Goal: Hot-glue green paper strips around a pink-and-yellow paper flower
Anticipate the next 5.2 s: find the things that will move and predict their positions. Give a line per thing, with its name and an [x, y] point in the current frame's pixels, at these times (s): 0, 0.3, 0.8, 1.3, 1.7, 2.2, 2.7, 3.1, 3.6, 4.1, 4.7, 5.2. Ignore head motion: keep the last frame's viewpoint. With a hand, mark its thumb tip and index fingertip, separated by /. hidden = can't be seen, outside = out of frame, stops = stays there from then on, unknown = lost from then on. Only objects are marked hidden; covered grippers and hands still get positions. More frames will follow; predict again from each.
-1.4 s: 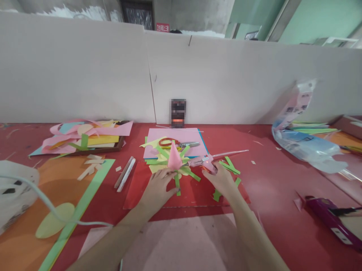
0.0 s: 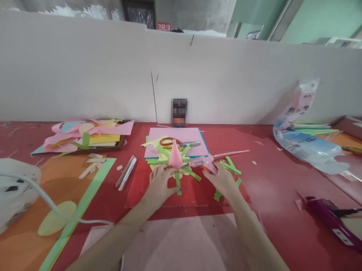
pink hot glue gun: [205, 161] [205, 161] [205, 161] [206, 160] [212, 154] [219, 152] [220, 151] [212, 155] [212, 155] [209, 156] [203, 157] [202, 157]
left hand: [177, 188]/[178, 173] [177, 188]/[176, 176] [178, 188]/[177, 178] [178, 188]/[176, 181] [171, 152]/[169, 147] [175, 136]/[174, 136] [177, 140]/[177, 139] [172, 156]/[169, 149] [176, 159]/[174, 151] [170, 153]/[171, 145] [173, 154]/[175, 148] [174, 154]/[176, 149]
right hand: [205, 171]/[210, 164] [206, 171]/[210, 164] [206, 171]/[210, 164] [207, 170]/[211, 166] [212, 163]/[216, 163] [217, 160]/[222, 164] [217, 161]/[223, 165] [211, 164]/[217, 166] [211, 164]/[216, 164] [206, 165]/[212, 164] [199, 165]/[206, 163] [199, 166]/[206, 164]

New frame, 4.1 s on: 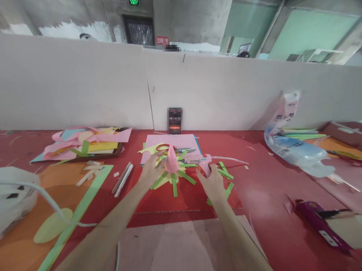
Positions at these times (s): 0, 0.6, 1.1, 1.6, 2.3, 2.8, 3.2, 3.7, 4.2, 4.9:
left hand: [165, 159]/[167, 152] [168, 160]/[170, 154] [169, 160]/[171, 155] [169, 160]/[171, 155] [169, 162]/[170, 153] [170, 164]/[170, 155] stops

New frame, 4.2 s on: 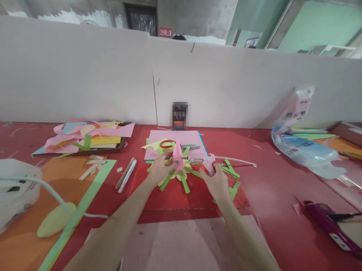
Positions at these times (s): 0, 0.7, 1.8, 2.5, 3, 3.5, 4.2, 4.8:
left hand: [177, 162]/[177, 152] [177, 163]/[176, 152] [177, 164]/[176, 148] [177, 189]/[179, 183] [160, 178]/[167, 176] [176, 188]/[178, 174] [179, 190]/[183, 182] [178, 189]/[181, 188]

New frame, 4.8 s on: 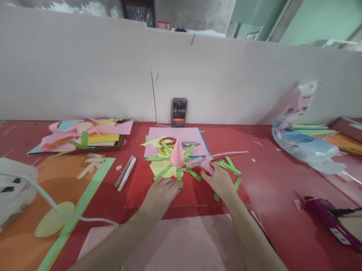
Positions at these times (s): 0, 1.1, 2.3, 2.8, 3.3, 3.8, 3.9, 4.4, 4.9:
pink hot glue gun: [203, 163] [201, 163] [200, 165] [200, 165] [199, 167] [205, 161] [207, 159] [211, 155] [211, 155]
left hand: [178, 187]/[182, 186] [177, 194]/[186, 193] [177, 194]/[185, 194] [177, 194]/[185, 193] [179, 194]/[186, 193] [178, 198]/[190, 193] [179, 197]/[191, 193] [178, 186]/[185, 178] [175, 183]/[179, 172]
right hand: [203, 172]/[208, 166] [203, 172]/[206, 166] [204, 174]/[207, 166] [204, 174]/[207, 166] [203, 176]/[205, 168] [205, 170]/[210, 166] [206, 169]/[211, 167] [211, 164]/[216, 167] [209, 165]/[216, 167]

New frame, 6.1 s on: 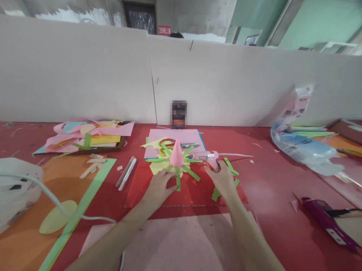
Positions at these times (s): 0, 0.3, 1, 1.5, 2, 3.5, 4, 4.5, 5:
pink hot glue gun: [209, 157] [209, 157] [208, 157] [209, 157] [213, 155] [216, 154] [212, 156] [205, 161] [204, 161]
left hand: [175, 187]/[179, 176] [177, 185]/[179, 173] [176, 186]/[179, 174] [177, 186]/[181, 169] [177, 185]/[177, 174] [177, 147]/[177, 136] [171, 165]/[172, 164] [169, 168]/[171, 170] [175, 173]/[173, 171]
right hand: [207, 166]/[213, 169] [207, 167]/[213, 167] [207, 166]/[213, 168] [207, 167]/[213, 167] [210, 164]/[216, 166] [213, 162]/[218, 165] [210, 165]/[215, 166] [205, 170]/[208, 168] [204, 171]/[207, 168]

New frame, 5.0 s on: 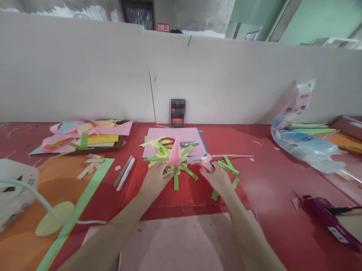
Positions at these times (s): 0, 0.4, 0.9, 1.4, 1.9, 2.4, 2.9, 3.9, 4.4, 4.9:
pink hot glue gun: [203, 160] [202, 160] [202, 160] [202, 161] [199, 162] [197, 162] [198, 163] [198, 164] [197, 166] [196, 169]
left hand: [173, 172]/[171, 170] [175, 174]/[175, 166] [176, 179]/[176, 171] [173, 178]/[176, 169] stops
right hand: [203, 169]/[207, 167] [202, 169]/[207, 166] [202, 169]/[207, 165] [202, 169]/[207, 165] [201, 171]/[205, 165] [199, 171]/[204, 165] [200, 171]/[204, 165] [201, 173]/[203, 165] [201, 174]/[203, 166] [200, 178]/[202, 172]

